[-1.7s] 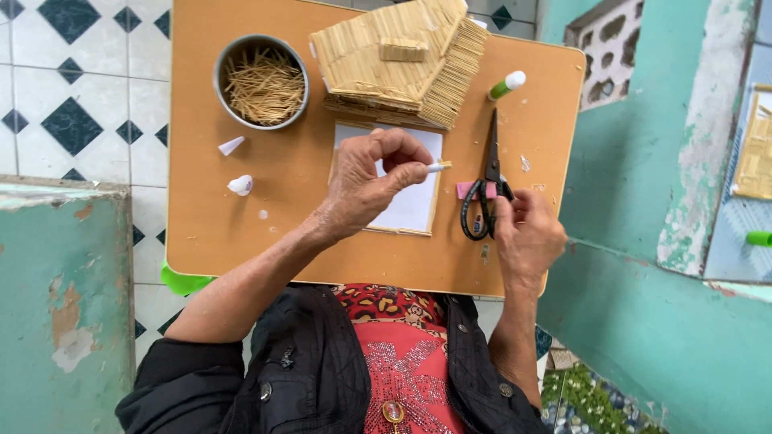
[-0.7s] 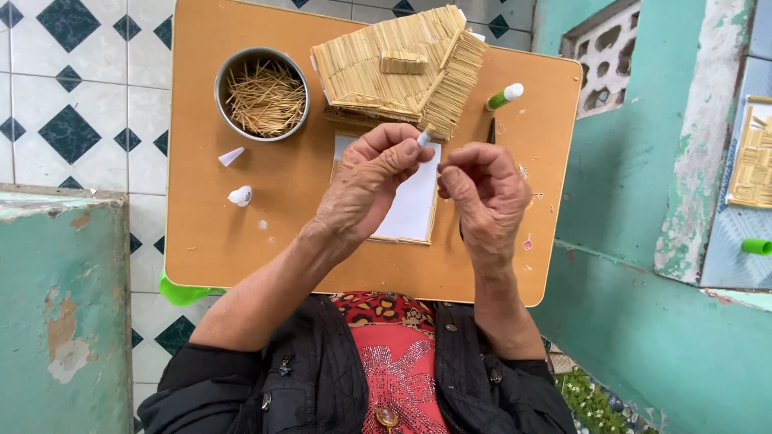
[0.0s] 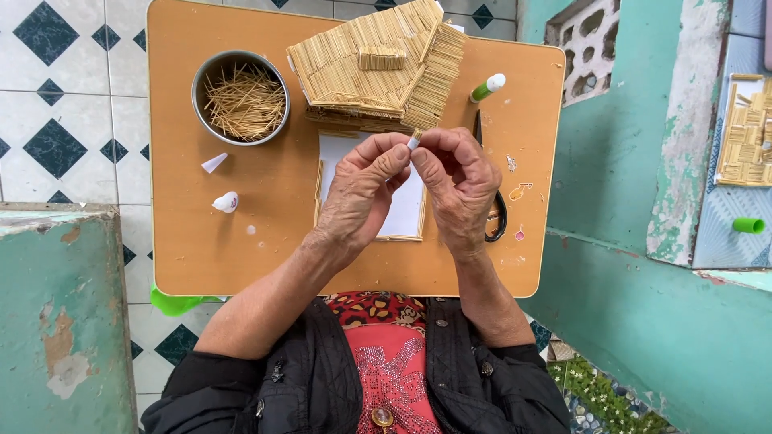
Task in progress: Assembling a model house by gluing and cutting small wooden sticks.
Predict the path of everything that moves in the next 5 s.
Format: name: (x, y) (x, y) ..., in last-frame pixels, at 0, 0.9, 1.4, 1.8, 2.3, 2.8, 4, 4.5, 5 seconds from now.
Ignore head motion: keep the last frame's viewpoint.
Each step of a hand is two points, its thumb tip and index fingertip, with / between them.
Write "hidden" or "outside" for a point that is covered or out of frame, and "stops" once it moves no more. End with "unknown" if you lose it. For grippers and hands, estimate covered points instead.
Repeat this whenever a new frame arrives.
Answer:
small bundle of wooden sticks with white paper wrap: (413, 142) (416, 156) (416, 153) (419, 152) (416, 152) (414, 144) hidden (400, 152) (402, 146)
left hand: (406, 145)/(408, 140) (417, 154)/(417, 150) (414, 151)/(420, 151) (421, 159)/(416, 152) (420, 157)/(418, 150) (418, 154)/(418, 145) (407, 145)/(409, 142) (400, 145)/(403, 139) (409, 147)/(409, 133)
right hand: (415, 146)/(420, 137) (419, 154)/(423, 150) (417, 153)/(420, 145) (421, 151)/(426, 145) (421, 151)/(426, 148) (427, 147)/(426, 153) (403, 153)/(405, 142) (417, 151)/(408, 150) (411, 148)/(411, 144)

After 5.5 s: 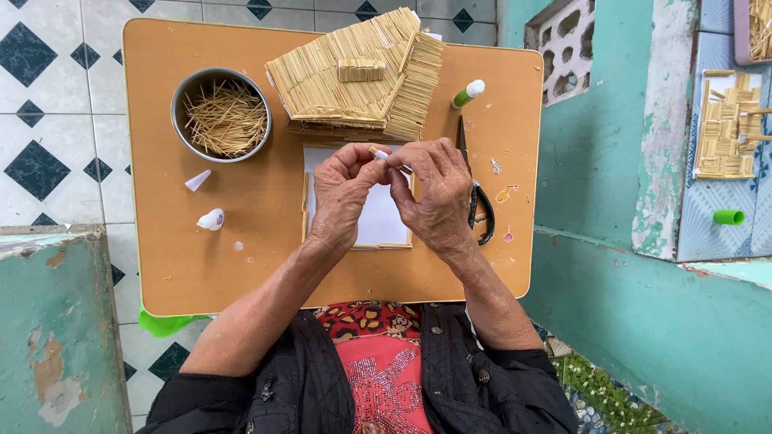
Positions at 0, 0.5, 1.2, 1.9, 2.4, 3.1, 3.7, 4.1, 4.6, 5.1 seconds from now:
small bundle of wooden sticks with white paper wrap: (381, 156) (387, 157) (386, 171) (394, 177) (397, 179) (396, 180) (395, 196) (403, 201) (394, 201) (390, 206)
left hand: (388, 156)/(388, 146) (394, 159)/(391, 160) (394, 174)/(393, 178) (394, 178)/(394, 183) (396, 184)/(389, 187) (390, 183)/(389, 182) (390, 203)/(385, 208) (399, 208)/(395, 212) (388, 208)/(386, 211) (391, 214)/(385, 215)
right hand: (392, 162)/(387, 162) (402, 159)/(392, 158) (400, 168)/(391, 171) (397, 170)/(395, 181) (400, 173)/(394, 174) (400, 178)/(396, 178) (397, 196)/(393, 198) (402, 201)/(397, 206) (395, 198)/(394, 200) (393, 205)/(392, 209)

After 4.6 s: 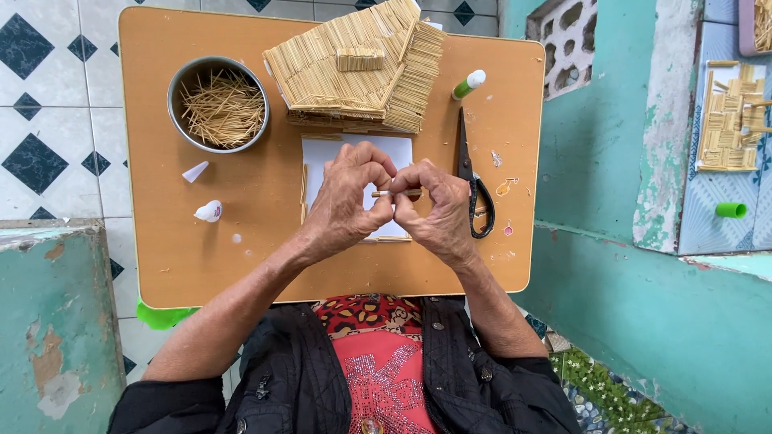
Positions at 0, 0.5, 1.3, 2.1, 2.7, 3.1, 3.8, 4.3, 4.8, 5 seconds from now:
small bundle of wooden sticks with white paper wrap: (393, 193) (389, 198) (399, 198) (403, 197) (401, 206) (397, 196) (391, 201) stops
right hand: (394, 190)/(393, 192) (392, 197)/(390, 200) (400, 199)/(394, 201) (401, 198)/(397, 194) (394, 204)/(388, 208) (393, 202)/(397, 190) (390, 208)/(404, 180) (392, 205)/(414, 190) stops

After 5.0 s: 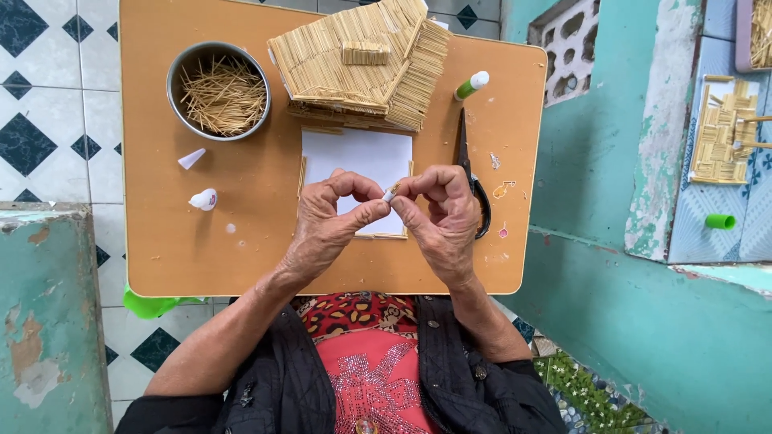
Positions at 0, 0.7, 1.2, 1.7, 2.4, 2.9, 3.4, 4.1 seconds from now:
small bundle of wooden sticks with white paper wrap: (390, 194) (400, 204) (405, 189) (407, 194) (405, 189) (409, 190) (407, 197) (415, 198)
left hand: (394, 204)/(383, 198) (400, 213)/(393, 210) (401, 194)/(390, 201) (408, 203)/(402, 206) (401, 196)/(393, 204) (411, 201)/(396, 198) (405, 209)/(402, 215) (410, 210)/(413, 213)
right hand: (390, 199)/(414, 187) (400, 207)/(424, 191) (393, 195)/(399, 188) (405, 199)/(410, 197) (402, 196)/(404, 187) (406, 193)/(405, 188) (403, 205)/(403, 196) (413, 198)/(408, 196)

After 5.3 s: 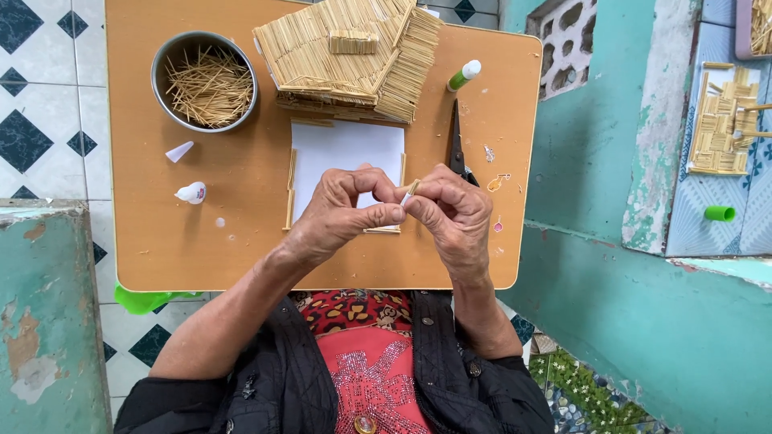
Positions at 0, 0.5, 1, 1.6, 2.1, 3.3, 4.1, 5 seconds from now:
small bundle of wooden sticks with white paper wrap: (408, 195) (402, 182) (400, 187) (402, 183) (406, 182) (398, 186) (398, 191) (389, 181)
left hand: (407, 214)/(397, 213) (407, 191)/(391, 202) (401, 200)/(401, 201) (405, 193)/(396, 198) (400, 186)/(395, 191) (397, 198)/(386, 197) (394, 203)/(390, 205) (387, 187)/(394, 185)
right hand: (403, 199)/(400, 194) (397, 185)/(397, 182) (403, 190)/(401, 178) (402, 186)/(402, 183) (404, 182)/(403, 176) (392, 187)/(392, 184) (391, 198)/(388, 193) (380, 187)/(381, 175)

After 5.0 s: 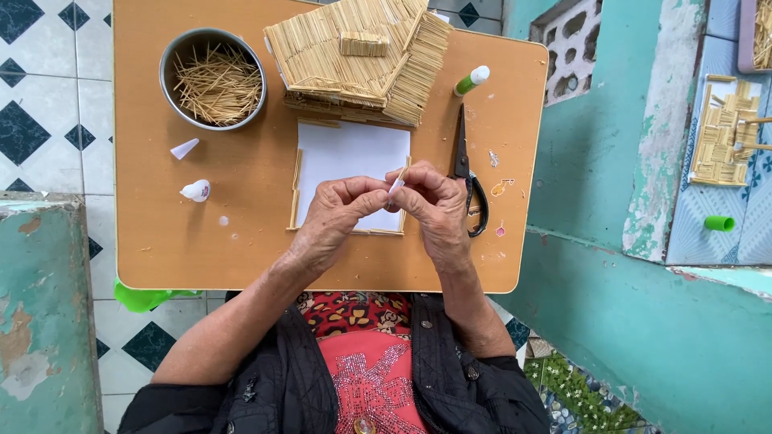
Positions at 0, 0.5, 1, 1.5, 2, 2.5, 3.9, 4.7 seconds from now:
left hand: (394, 189)/(401, 188) (398, 192)/(403, 190) (399, 188)/(404, 190) (384, 180)/(396, 182) (378, 178)/(391, 179) (390, 188)/(387, 184) (383, 189)/(387, 186) (375, 187)/(383, 181)
right hand: (387, 189)/(388, 177) (396, 184)/(396, 180) (390, 181)/(391, 182) (396, 174)/(395, 178) (392, 177)/(397, 186) (394, 176)/(396, 193) (388, 185)/(393, 200) (385, 181)/(389, 176)

